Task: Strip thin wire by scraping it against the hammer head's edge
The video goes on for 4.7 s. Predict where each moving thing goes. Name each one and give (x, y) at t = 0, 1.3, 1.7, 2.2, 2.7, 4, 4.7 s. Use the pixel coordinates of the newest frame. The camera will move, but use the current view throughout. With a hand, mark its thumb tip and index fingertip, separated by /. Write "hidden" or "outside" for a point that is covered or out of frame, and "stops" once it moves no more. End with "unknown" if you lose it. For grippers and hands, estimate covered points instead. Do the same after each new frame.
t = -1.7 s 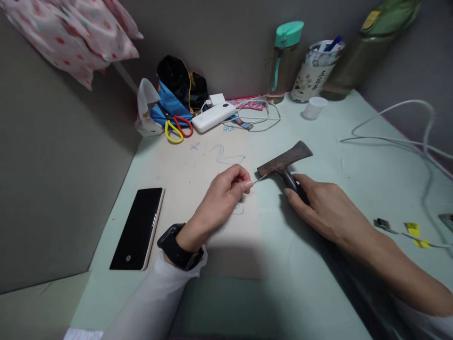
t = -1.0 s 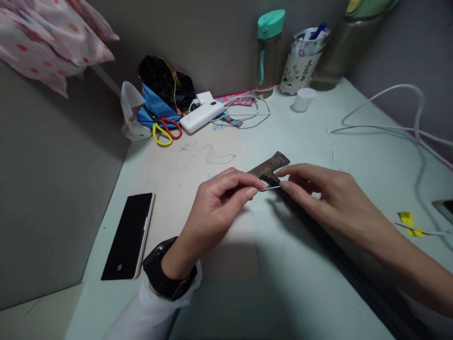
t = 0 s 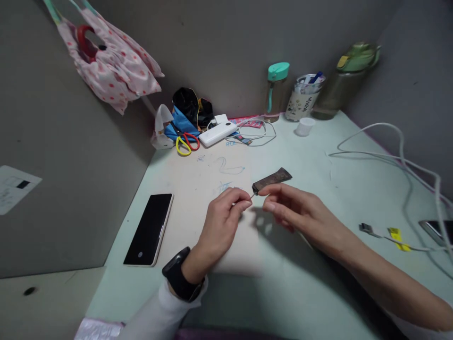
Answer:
dark metal hammer with long black handle: (273, 182) (274, 187) (282, 184) (282, 184) (262, 193) (257, 192) (273, 192)
short thin wire: (254, 195) (246, 199) (246, 200) (247, 199) (244, 198) (243, 197) (247, 198)
left hand: (250, 201)/(253, 207) (236, 197)/(241, 201) stops
right hand: (261, 203)/(257, 198) (285, 207)/(292, 208) (290, 204)/(295, 202) (279, 206)/(285, 206) (267, 216)/(263, 191) (267, 217)/(256, 187) (274, 215)/(274, 187)

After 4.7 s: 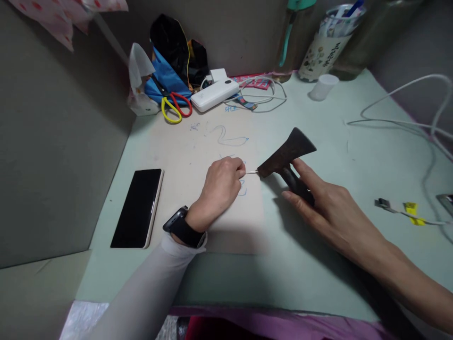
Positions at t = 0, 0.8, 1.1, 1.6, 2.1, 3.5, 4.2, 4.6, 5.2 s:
dark metal hammer with long black handle: (285, 165) (301, 164) (293, 165) (276, 163) (275, 162) (271, 164) (274, 165) stops
right hand: (287, 191)/(286, 159) (298, 185)/(299, 162) (293, 188)/(292, 163) (283, 189)/(276, 156) (283, 188)/(275, 157) (278, 192)/(268, 161) (282, 192)/(276, 162) (286, 189)/(276, 157) (286, 192)/(275, 161)

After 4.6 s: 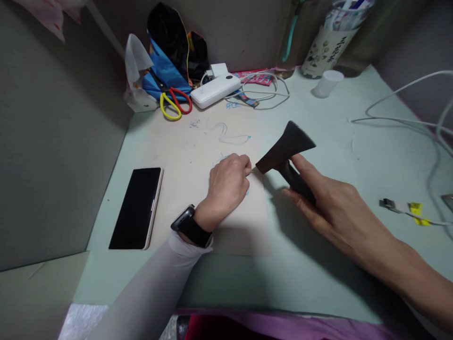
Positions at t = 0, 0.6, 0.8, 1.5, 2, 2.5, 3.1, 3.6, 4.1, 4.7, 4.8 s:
dark metal hammer with long black handle: (282, 160) (282, 163) (278, 164) (289, 163) (291, 160) (297, 162) (288, 161) (272, 158) (279, 153) (291, 145) (297, 139)
short thin wire: (252, 170) (251, 172) (251, 172) (254, 170) (255, 169) (256, 169) (254, 167) (253, 167) (252, 167) (278, 162) (282, 170)
left hand: (242, 169)/(248, 173) (242, 168)/(248, 173) (242, 168)/(248, 172) (243, 167)/(249, 172) (243, 167)/(248, 172) (246, 166)/(251, 173) (244, 165)/(249, 170) (243, 165)/(247, 170) (242, 165)/(248, 171) (279, 162)/(276, 165) (287, 163)/(281, 165)
right hand: (292, 189)/(281, 156) (291, 192)/(280, 160) (288, 193)/(280, 161) (295, 191)/(287, 157) (295, 186)/(288, 153) (298, 187)/(296, 157) (293, 187)/(286, 156) (281, 184)/(274, 151) (285, 179)/(280, 149) (286, 170)/(286, 145) (287, 169)/(289, 139)

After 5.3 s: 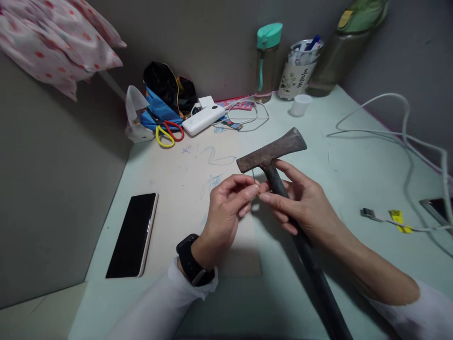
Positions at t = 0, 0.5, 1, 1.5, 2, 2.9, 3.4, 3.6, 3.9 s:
dark metal hammer with long black handle: (270, 164) (263, 170) (258, 173) (263, 173) (250, 184) (260, 177) (267, 183) stops
short thin wire: (254, 178) (253, 193) (249, 199) (238, 190) (234, 191) (237, 192) stops
left hand: (261, 188)/(255, 188) (251, 187)/(244, 188) (242, 196)/(244, 201) (228, 189)/(233, 197) (226, 191)/(232, 197) (228, 191)/(232, 196) (230, 192)/(236, 193) stops
right hand: (259, 195)/(265, 161) (258, 198)/(258, 170) (252, 195)/(253, 173) (264, 195)/(265, 172) (255, 207)/(251, 181) (265, 201)/(263, 175) (272, 207)/(270, 181) stops

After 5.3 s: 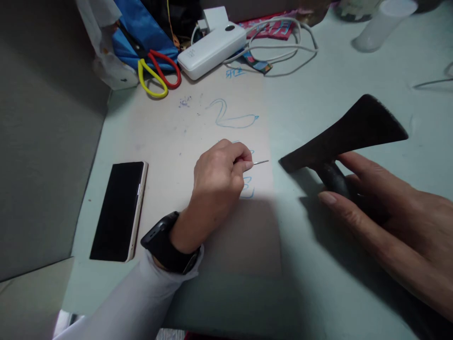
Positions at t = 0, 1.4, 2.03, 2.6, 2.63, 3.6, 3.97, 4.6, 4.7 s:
dark metal hammer with long black handle: (326, 159) (289, 152) (307, 143) (302, 154) (305, 153) (302, 155) (290, 153) stops
right hand: (326, 195)/(322, 161) (296, 194)/(287, 152) (308, 185)/(305, 141) (305, 194)/(299, 153) (307, 194)/(301, 152) (305, 193)/(296, 152) (297, 193)/(288, 150) stops

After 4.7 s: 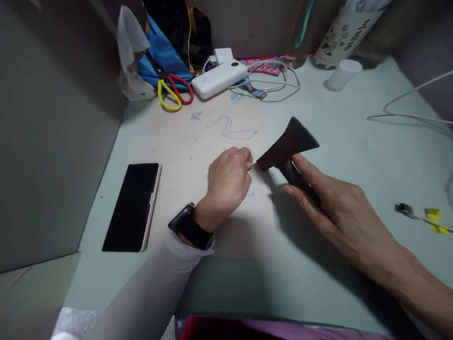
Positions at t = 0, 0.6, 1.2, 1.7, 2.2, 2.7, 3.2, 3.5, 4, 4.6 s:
dark metal hammer with long black handle: (285, 158) (292, 159) (297, 155) (306, 164) (299, 167) (291, 172) (278, 170) (301, 163) (301, 164) (308, 166)
short thin wire: (254, 164) (256, 164) (257, 167) (260, 173) (258, 174) (256, 174) (254, 171) (259, 171) stops
left hand: (243, 163)/(250, 167) (243, 163)/(249, 166) (243, 165)/(251, 169) (244, 169)/(252, 173) (245, 170)/(253, 174) (245, 168)/(252, 175) (244, 167)/(251, 173) (242, 168)/(250, 172) (242, 168)/(250, 174) (245, 172)/(252, 175)
right hand: (291, 187)/(281, 155) (298, 190)/(289, 157) (299, 186)/(294, 154) (310, 191)/(307, 163) (304, 199)/(297, 169) (298, 203)/(282, 172) (287, 199)/(276, 165) (303, 193)/(295, 161) (305, 193)/(298, 164) (314, 196)/(306, 164)

